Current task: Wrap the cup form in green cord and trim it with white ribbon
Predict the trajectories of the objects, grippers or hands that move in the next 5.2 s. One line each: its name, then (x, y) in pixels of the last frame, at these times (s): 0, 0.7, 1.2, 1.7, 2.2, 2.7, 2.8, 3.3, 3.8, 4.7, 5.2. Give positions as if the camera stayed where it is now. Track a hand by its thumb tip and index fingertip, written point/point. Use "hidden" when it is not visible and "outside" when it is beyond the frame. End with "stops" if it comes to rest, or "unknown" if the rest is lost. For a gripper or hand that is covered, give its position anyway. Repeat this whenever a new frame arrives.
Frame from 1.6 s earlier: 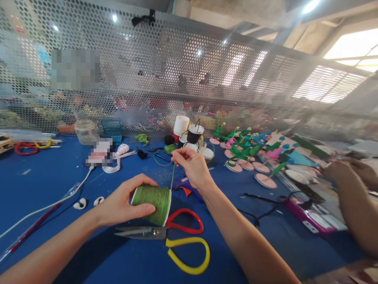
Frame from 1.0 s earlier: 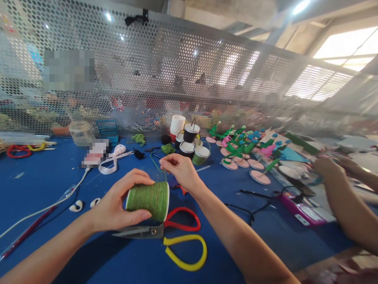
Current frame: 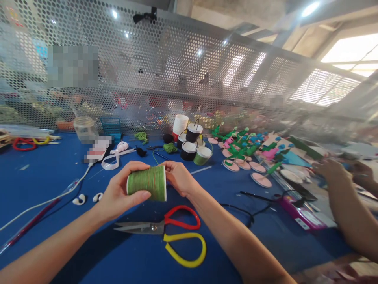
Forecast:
cup wrapped in green cord: (147, 184) (145, 176) (144, 175) (146, 178) (147, 178) (148, 179) (147, 179) (143, 176) (141, 174) (143, 174) (146, 175)
blue hot glue gun: hidden hidden hidden hidden (181, 182) (185, 170) (189, 163) (192, 182) stops
loose strand of green cord: (157, 162) (153, 153) (152, 152) hidden hidden hidden hidden hidden hidden hidden hidden
left hand: (151, 191)/(148, 170) (150, 186)/(143, 163) (149, 179)/(143, 165) (151, 189)/(147, 160) (150, 188)/(151, 160) (149, 190)/(152, 166) (148, 189)/(153, 164) (146, 186)/(148, 164) (143, 183)/(147, 162) (143, 182)/(149, 165) (142, 184)/(153, 171)
right hand: (155, 172)/(157, 172) (152, 177)/(151, 178) (155, 172)/(156, 176) (148, 185)/(144, 186) (186, 178)/(187, 180) (191, 180)/(189, 173) (188, 174)/(189, 171) (185, 189)/(183, 191) (186, 189)/(182, 191) (188, 188)/(183, 190) (189, 187)/(184, 190)

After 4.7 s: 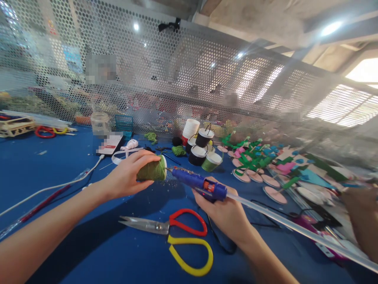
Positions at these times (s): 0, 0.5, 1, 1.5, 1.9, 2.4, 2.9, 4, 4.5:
left hand: (151, 177)/(160, 160) (150, 179)/(162, 167) (150, 176)/(161, 165) (148, 180)/(163, 173) (149, 179)/(163, 171) (152, 179)/(162, 165) (153, 178)/(158, 160) (149, 181)/(163, 172) (149, 180)/(163, 173)

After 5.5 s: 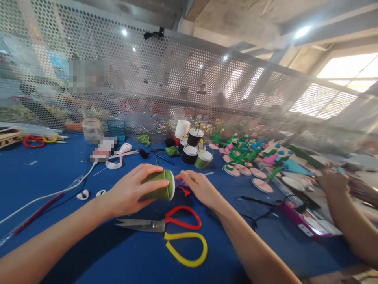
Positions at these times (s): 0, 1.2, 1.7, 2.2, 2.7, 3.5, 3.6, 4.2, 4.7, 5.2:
cup wrapped in green cord: (158, 186) (159, 194) (159, 201) (160, 201) (161, 194) (157, 185) (157, 185) (151, 174) (153, 181) (157, 190)
loose strand of green cord: hidden (173, 173) (180, 175) (176, 177) (169, 173) (164, 163) (163, 162) (160, 155) (172, 168) (175, 169)
left hand: (153, 192)/(167, 184) (155, 205)/(167, 180) (158, 211)/(166, 188) (157, 212)/(169, 189) (158, 205)/(169, 184) (161, 195)/(162, 172) (161, 194)/(161, 171) (154, 184)/(153, 160) (157, 188)/(158, 169) (161, 202)/(162, 178)
right hand: (179, 171)/(175, 182) (176, 164)/(174, 166) (179, 157)/(182, 159) (172, 162)/(174, 166) (166, 168)/(171, 171) (162, 176)/(168, 176) (162, 175)/(168, 176) (172, 161)/(171, 171) (161, 194)/(163, 197) (170, 180)/(171, 188)

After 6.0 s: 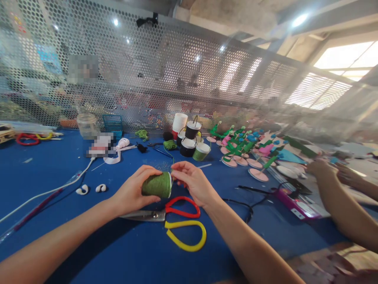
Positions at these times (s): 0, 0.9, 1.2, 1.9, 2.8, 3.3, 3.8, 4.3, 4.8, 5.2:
cup wrapped in green cord: (157, 185) (154, 181) (152, 177) (147, 172) (148, 173) (149, 174) (150, 175) (150, 175) (147, 171) (147, 172)
loose strand of green cord: (172, 163) (166, 156) stops
left hand: (159, 196)/(163, 175) (158, 191)/(160, 169) (155, 186)/(156, 165) (151, 181)/(152, 161) (150, 181)/(151, 162) (149, 181)/(154, 165) (149, 183)/(157, 170) (149, 182)/(157, 169) (149, 179)/(150, 161) (149, 180)/(151, 162)
right hand: (171, 172)/(172, 169) (191, 174)/(192, 175) (189, 183)/(187, 178) (185, 182)/(186, 187) (189, 180)/(187, 186) (189, 180)/(187, 185) (189, 178)/(187, 184) (191, 180)/(186, 185) (190, 182)/(187, 188) (190, 182)/(187, 188)

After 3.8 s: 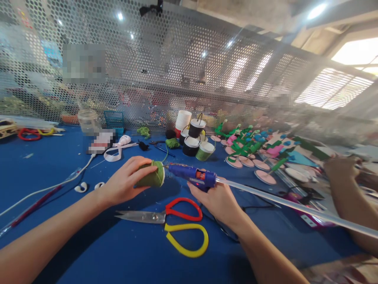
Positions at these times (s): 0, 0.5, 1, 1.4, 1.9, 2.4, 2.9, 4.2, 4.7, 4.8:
cup wrapped in green cord: (151, 174) (150, 174) (147, 170) (147, 171) (147, 170) (151, 175) (151, 175) (146, 170) (155, 182) (158, 184)
left hand: (149, 182)/(157, 169) (149, 181)/(158, 169) (149, 178)/(150, 160) (149, 179)/(151, 161) (149, 179)/(150, 160) (149, 182)/(157, 168) (149, 182)/(157, 172) (149, 178)/(151, 161) (152, 188)/(163, 178) (153, 192)/(166, 182)
right hand: (191, 179)/(189, 185) (193, 181)/(188, 186) (192, 183)/(189, 190) (192, 183)/(189, 190) (191, 183)/(189, 189) (193, 183)/(187, 187) (193, 184)/(187, 188) (187, 169)/(194, 179) (179, 160)/(178, 172) (171, 155)/(164, 176)

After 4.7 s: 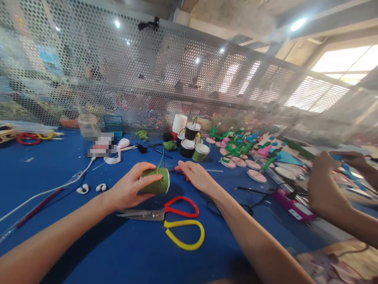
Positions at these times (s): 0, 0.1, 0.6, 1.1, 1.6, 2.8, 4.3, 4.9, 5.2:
loose strand of green cord: (162, 159) (162, 160) (167, 167) (172, 166) (171, 167) (166, 158) (165, 155) (165, 158) (166, 158)
left hand: (151, 188)/(162, 177) (153, 192)/(165, 181) (158, 194)/(161, 170) (159, 194)/(158, 175) (159, 197)/(160, 175) (159, 195)/(159, 172) (158, 192)/(156, 165) (160, 191)/(159, 169) (162, 198)/(163, 176)
right hand: (177, 161)/(175, 172) (169, 156)/(163, 176) (166, 159)/(166, 161) (172, 150)/(172, 156) (168, 154)/(171, 161) (162, 162)/(167, 169) (160, 182)/(161, 183) (175, 167)/(173, 174) (177, 163)/(164, 168)

